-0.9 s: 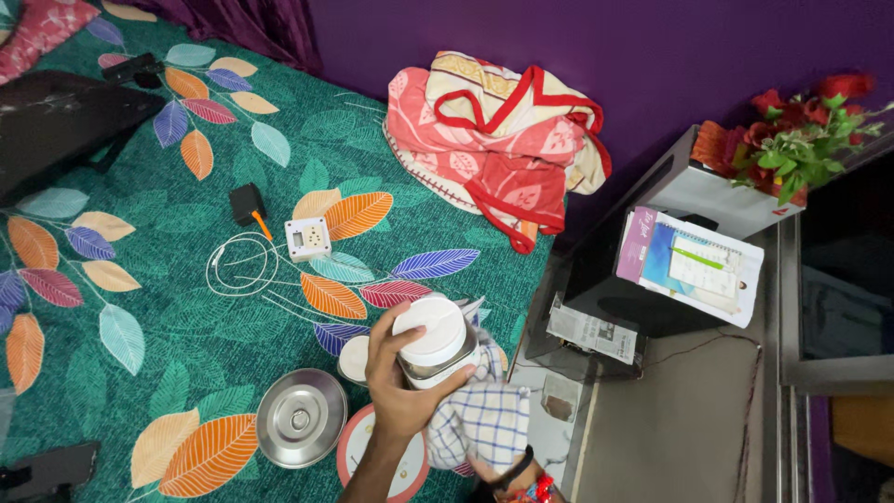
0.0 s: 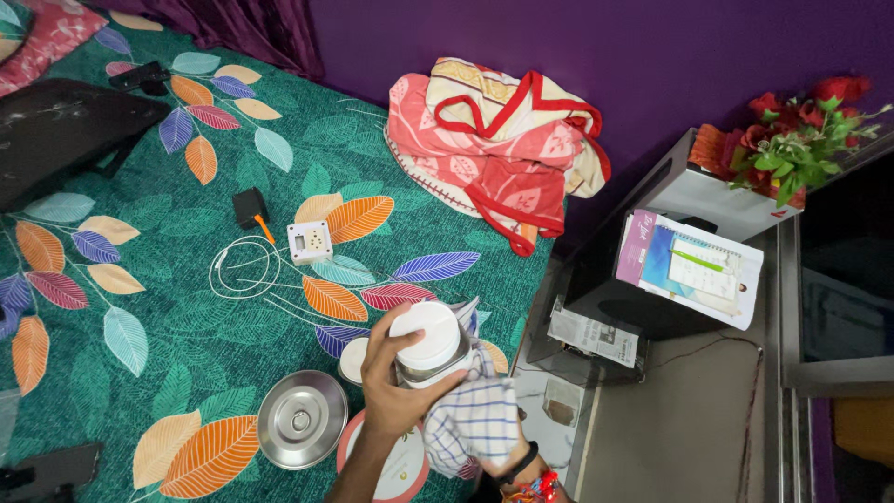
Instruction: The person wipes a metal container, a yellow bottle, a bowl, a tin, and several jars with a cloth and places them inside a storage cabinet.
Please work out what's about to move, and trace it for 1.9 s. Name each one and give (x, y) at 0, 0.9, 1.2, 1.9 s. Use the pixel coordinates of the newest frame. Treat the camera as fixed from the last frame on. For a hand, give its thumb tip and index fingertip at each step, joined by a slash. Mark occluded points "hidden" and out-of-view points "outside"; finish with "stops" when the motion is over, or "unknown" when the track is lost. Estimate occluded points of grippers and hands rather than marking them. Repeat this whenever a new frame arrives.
clear jar with white lid: (432, 347) (393, 384) (374, 378) (365, 400)
white and blue checked cloth: (475, 411) (443, 413) (427, 409) (430, 415)
left hand: (463, 374)/(421, 333) (416, 435)/(388, 363) (397, 415)/(365, 351) (378, 463)/(360, 375)
right hand: (472, 386)/(455, 381) (461, 371)/(435, 355) (444, 386)/(414, 372) (436, 403)/(418, 382)

